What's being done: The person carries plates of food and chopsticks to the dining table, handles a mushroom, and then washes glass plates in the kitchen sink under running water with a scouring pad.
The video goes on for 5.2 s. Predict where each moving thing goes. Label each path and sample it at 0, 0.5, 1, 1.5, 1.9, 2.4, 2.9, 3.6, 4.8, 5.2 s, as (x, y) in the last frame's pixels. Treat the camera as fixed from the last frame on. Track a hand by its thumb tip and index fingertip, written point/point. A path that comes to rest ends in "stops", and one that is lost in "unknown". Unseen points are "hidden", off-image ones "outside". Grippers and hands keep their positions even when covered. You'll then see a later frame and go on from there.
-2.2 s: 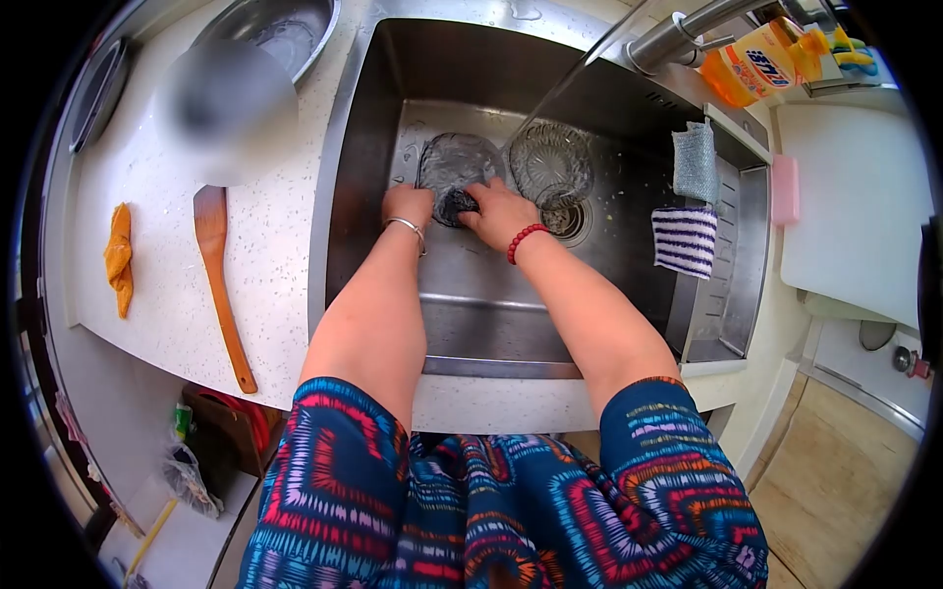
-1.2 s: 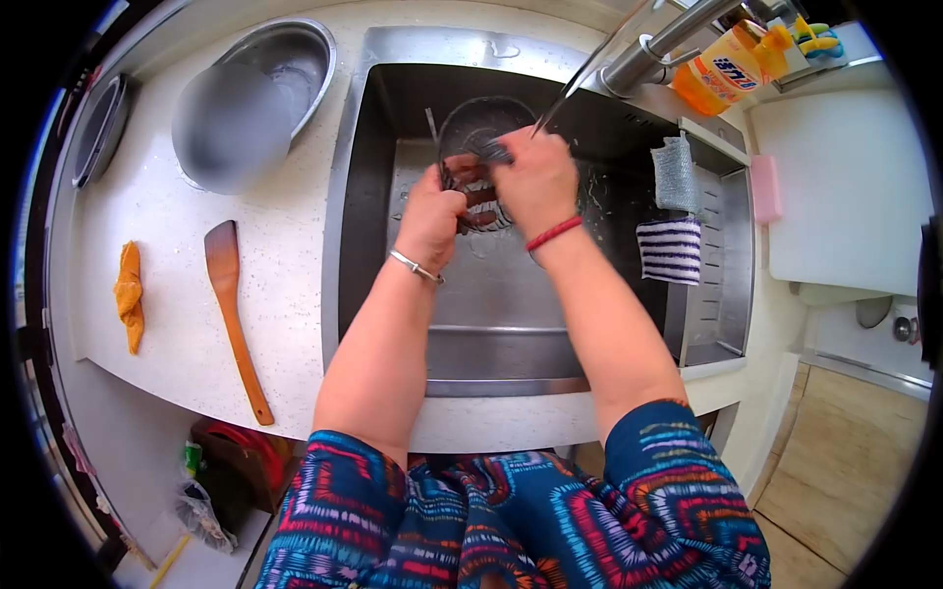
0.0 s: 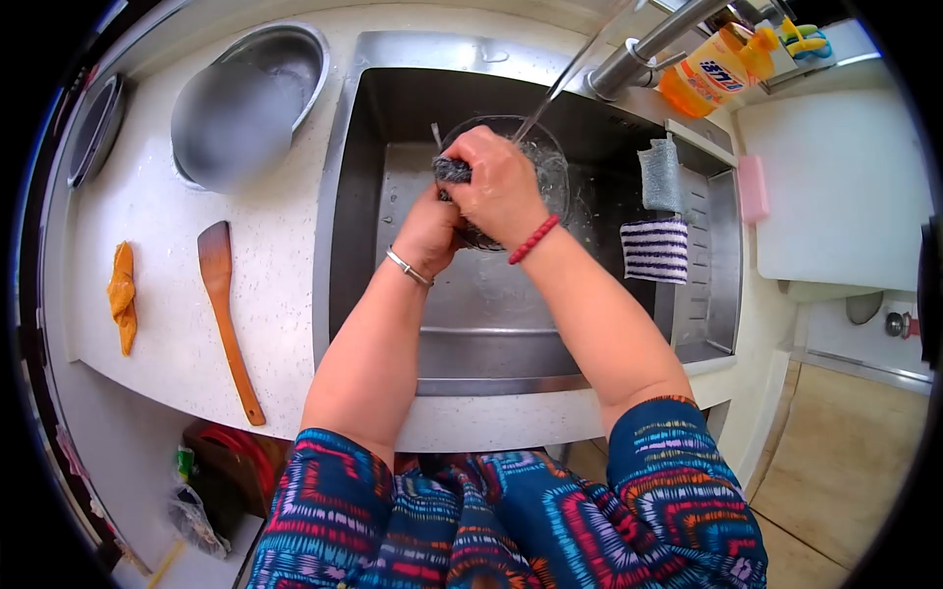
clear patterned glass plate: (505, 177) (502, 178) (473, 160) (471, 160) (470, 158) (470, 144) (485, 150) (447, 140) (474, 153) (474, 143)
steel wool scouring pad: (452, 171) (457, 164) (461, 196) (484, 118) (458, 150) (461, 196) (455, 176) (516, 211) (558, 191) (501, 201)
pair of metal chopsticks: (439, 150) (441, 155) (416, 153) (417, 152) (414, 147) (413, 148) (427, 146) (386, 152) (402, 158) (411, 150)
left hand: (473, 221)/(485, 180) (480, 220)/(492, 177) (447, 177)/(457, 163) (433, 162)/(456, 160) (438, 159)/(463, 158) (432, 158)/(446, 152) (462, 184)/(467, 165) (424, 167)/(424, 151) (435, 167)/(435, 170) (442, 178)/(450, 154)
right hand: (460, 163)/(466, 150) (470, 157)/(478, 143) (480, 179)/(476, 165) (481, 133)/(486, 117) (474, 150)/(471, 135) (467, 188)/(463, 177) (477, 158)/(473, 148) (501, 211)/(508, 194) (562, 181)/(565, 146) (499, 195)/(510, 145)

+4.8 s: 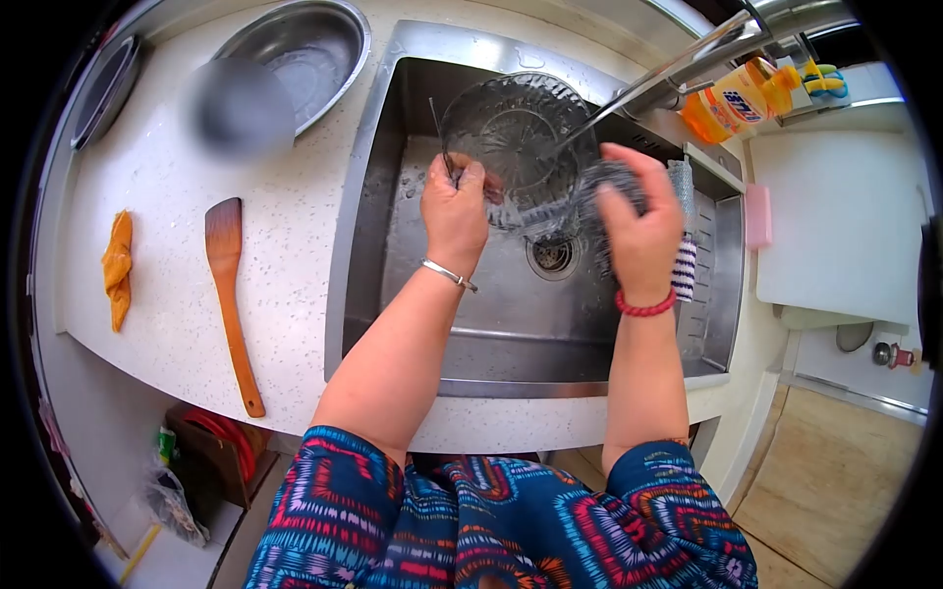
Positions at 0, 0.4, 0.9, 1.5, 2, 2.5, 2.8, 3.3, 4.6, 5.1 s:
clear patterned glass plate: (519, 152) (521, 142) (508, 138) (503, 133) (498, 132) (513, 138) (495, 119) (528, 138) (512, 139) (517, 145)
steel wool scouring pad: (604, 199) (545, 202) (566, 160) (532, 145) (521, 145) (537, 134) (586, 193) (574, 219) (567, 145) (528, 156)
pair of metal chopsticks: (443, 147) (457, 141) (452, 140) (453, 134) (444, 131) (455, 132) (428, 129) (456, 133) (486, 225) (493, 191)
left hand: (477, 161)/(476, 163) (486, 173)/(495, 150) (490, 181)/(494, 137) (489, 186)/(487, 134) (481, 180)/(483, 130) (487, 178)/(493, 138) (468, 158)/(475, 130) (489, 162)/(489, 140) (509, 170)/(508, 163) (524, 185)/(526, 164)
right hand: (609, 190)/(616, 157) (544, 196)/(559, 148) (557, 154)/(578, 137) (541, 132)/(549, 125) (525, 135)/(525, 132) (538, 135)/(538, 132) (596, 163)/(591, 156) (571, 176)/(572, 159) (552, 140)/(579, 122) (534, 158)/(536, 136)

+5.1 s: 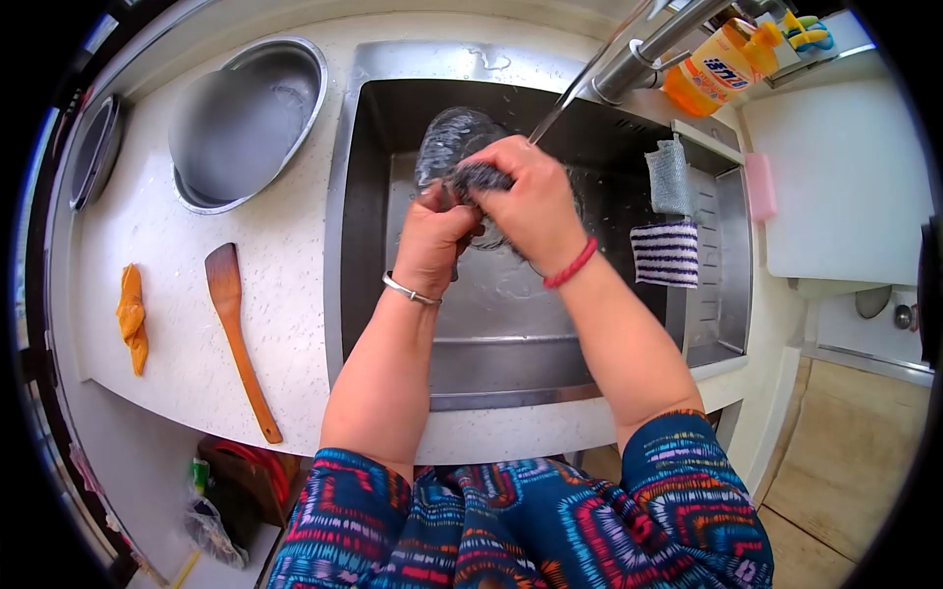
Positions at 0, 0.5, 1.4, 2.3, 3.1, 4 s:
clear patterned glass plate: (469, 169) (470, 175) (477, 171) (480, 183) (483, 194) (476, 184)
steel wool scouring pad: (480, 180) (482, 168) (528, 141) (506, 148) (507, 156) (522, 210)
pair of metal chopsticks: (451, 221) (450, 226) (446, 228) (453, 232) (462, 274) hidden
left hand: (481, 210)/(481, 187) (481, 216)/(479, 197) (473, 212)/(463, 200) (488, 226)/(498, 195) (490, 229)/(496, 208) (491, 243)/(487, 232)
right hand: (487, 180)/(485, 158) (486, 165)/(491, 148) (527, 149)/(530, 130) (523, 151)/(513, 141) (495, 161)/(506, 148) (505, 196)/(521, 157)

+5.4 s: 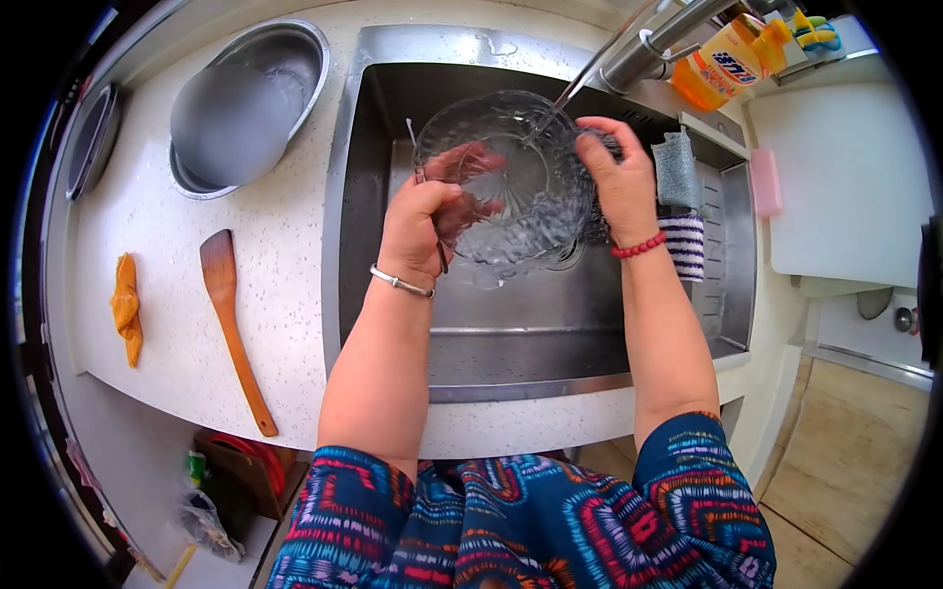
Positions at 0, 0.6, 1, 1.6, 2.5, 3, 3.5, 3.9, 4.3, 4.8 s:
clear patterned glass plate: (504, 183) (495, 173) (496, 177) (477, 162) (464, 178) (473, 177) (480, 152) (506, 162) (501, 179) (478, 149)
clear patterned glass plate: hidden hidden hidden (566, 186) (554, 191) (507, 185) (509, 142) (520, 160) (513, 182) (495, 161)
steel wool scouring pad: (597, 177) (512, 136) (496, 151) (494, 151) (517, 212) (503, 181) (542, 120) (492, 139) (501, 137) (479, 196)
pair of metal chopsticks: (426, 191) (432, 177) (436, 177) (419, 155) (434, 147) (422, 157) (427, 182) (431, 168) (441, 174) (411, 166)
left hand: (463, 188)/(483, 149) (461, 199)/(476, 145) (463, 202)/(479, 152) (453, 186)/(461, 142) (443, 181)/(441, 156) (452, 167)/(453, 169) (433, 148)/(465, 145) (466, 161)/(477, 157) (465, 189)/(477, 171) (437, 174)/(450, 162)
right hand: (580, 144)/(586, 127) (511, 146)/(516, 136) (501, 152)/(503, 144) (494, 156)/(505, 143) (535, 226)/(522, 193) (503, 203)/(498, 161) (520, 152)/(543, 112) (509, 148)/(510, 122) (520, 131)/(513, 125) (510, 199)/(499, 175)

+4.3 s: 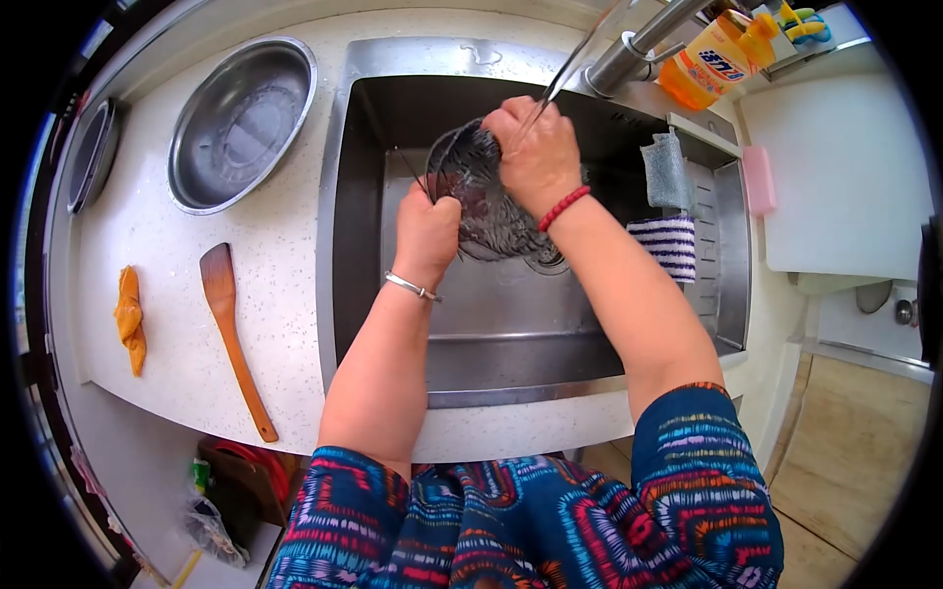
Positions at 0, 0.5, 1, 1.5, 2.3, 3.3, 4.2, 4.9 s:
clear patterned glass plate: (480, 188) (457, 160) (470, 170) (443, 149) (399, 142) (396, 141) (391, 125) (349, 259)
clear patterned glass plate: (492, 191) (474, 172) (485, 181) (567, 186) (516, 166) (478, 153) (502, 292) (481, 263)
steel wool scouring pad: (479, 147) (458, 207) (547, 175) (561, 202) (487, 228) (503, 189) (539, 253) (516, 285)
pair of metal chopsticks: (421, 186) (392, 179) (403, 177) (379, 186) (370, 210) (351, 193) (287, 211) (292, 297)
left hand: (446, 200)/(457, 182) (418, 186)/(431, 174) (428, 168)/(434, 159) (396, 161)/(412, 157) (373, 178)/(372, 158) (363, 171)/(375, 149) (312, 179)/(329, 153) (310, 270)/(316, 255)
right hand: (498, 141)/(491, 135) (489, 208)/(477, 185) (532, 176)/(544, 145) (545, 169)/(541, 159) (450, 187)/(446, 192) (488, 165)/(498, 145) (547, 264)/(545, 236) (489, 287)/(480, 273)

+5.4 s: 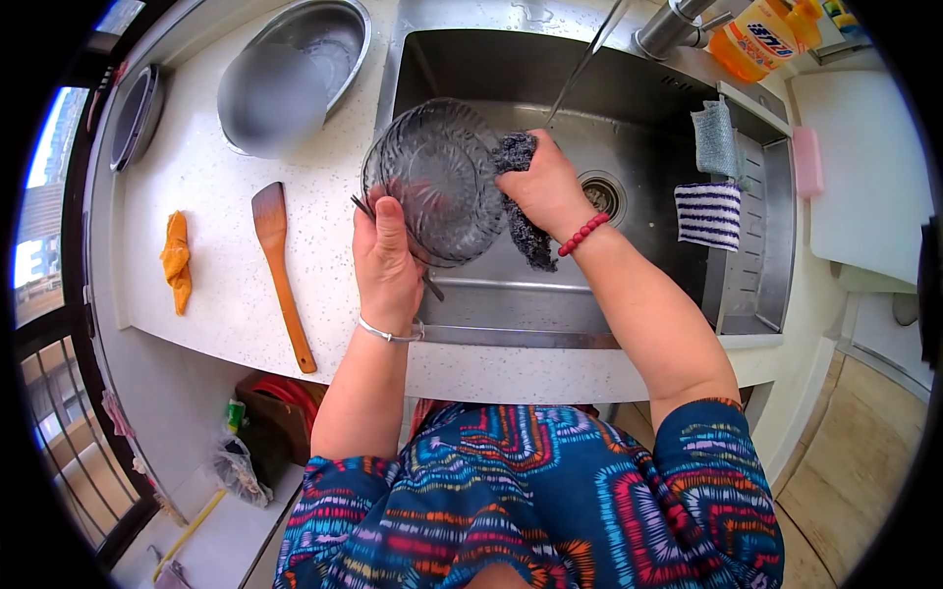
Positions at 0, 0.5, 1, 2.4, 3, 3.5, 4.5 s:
clear patterned glass plate: (430, 183) (435, 147) (413, 153) (414, 137) (407, 161) (402, 158) (379, 141)
clear patterned glass plate: (445, 183) (446, 147) (418, 152) (419, 136) (411, 159) (407, 157) (384, 140)
steel wool scouring pad: (522, 191) (566, 183) (658, 255) (623, 141) (555, 190) (579, 209) (507, 175)
pair of metal chopsticks: (395, 246) (374, 188) (361, 200) (360, 189) (347, 196) (346, 197) (325, 199)
left hand: (382, 194)/(401, 177) (403, 187)/(405, 146) (394, 185)/(383, 150) (389, 181)/(381, 142) (387, 188)/(379, 153) (384, 188)/(375, 155) (365, 182)/(345, 149)
right hand: (509, 175)/(520, 147) (554, 179)/(548, 156) (652, 226)/(662, 223) (623, 151)/(632, 136) (578, 183)/(563, 171) (585, 209)/(594, 200) (513, 163)/(512, 147)

